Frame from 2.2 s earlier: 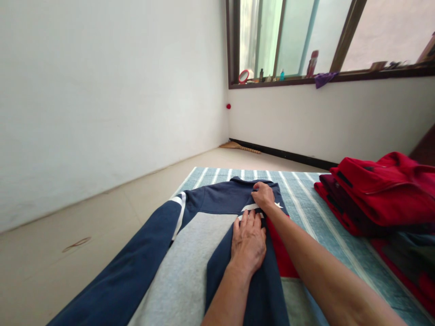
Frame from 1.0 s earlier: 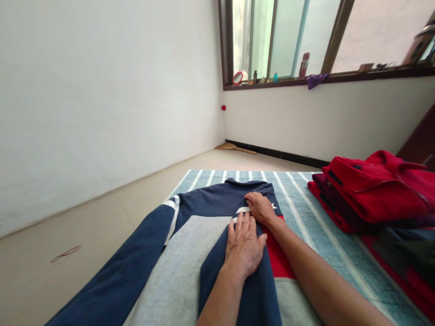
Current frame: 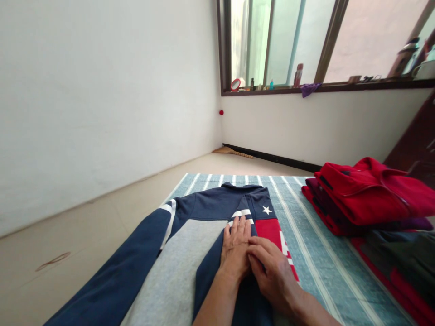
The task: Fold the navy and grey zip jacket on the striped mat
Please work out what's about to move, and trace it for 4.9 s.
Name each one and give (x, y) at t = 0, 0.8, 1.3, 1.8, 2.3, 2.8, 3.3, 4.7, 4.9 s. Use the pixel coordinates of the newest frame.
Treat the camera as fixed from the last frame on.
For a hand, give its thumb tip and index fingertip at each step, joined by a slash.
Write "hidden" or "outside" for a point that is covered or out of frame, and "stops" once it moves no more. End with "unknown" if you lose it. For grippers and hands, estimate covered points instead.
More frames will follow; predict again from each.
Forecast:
right hand: (253, 255)/(243, 253) (251, 280)/(257, 291) (250, 275)/(255, 286) stops

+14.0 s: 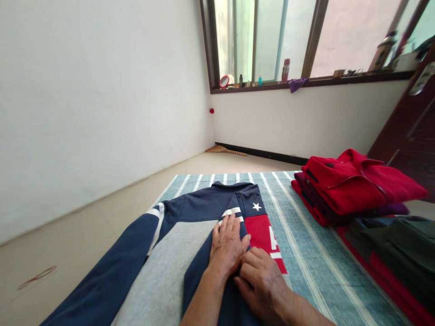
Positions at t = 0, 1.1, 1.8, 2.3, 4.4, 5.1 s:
right hand: (238, 275)/(241, 286) (236, 280)/(239, 285) (242, 324)/(243, 312) (241, 306)/(241, 311) outside outside

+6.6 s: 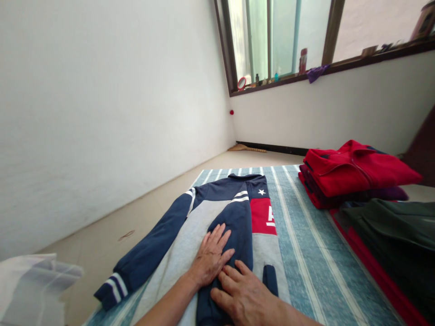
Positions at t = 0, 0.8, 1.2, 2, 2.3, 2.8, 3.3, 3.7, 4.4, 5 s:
right hand: outside/(213, 298) outside/(213, 297) outside/(214, 297) outside/(213, 297) outside/(212, 296) outside/(213, 298) outside/(210, 297) outside/(210, 297) outside/(206, 297) outside/(208, 313)

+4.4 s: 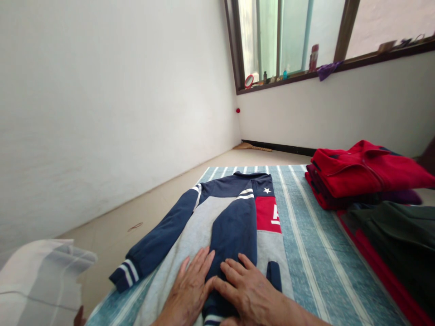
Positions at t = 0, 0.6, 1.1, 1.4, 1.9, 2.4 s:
left hand: (210, 278)/(216, 254) (210, 278)/(216, 254) (211, 280)/(216, 254) (210, 277)/(216, 253) (180, 287)/(178, 263) (160, 307)/(154, 294)
right hand: outside/(210, 286) outside/(212, 301) outside/(208, 313) outside/(209, 317) outside/(207, 323) outside/(205, 325)

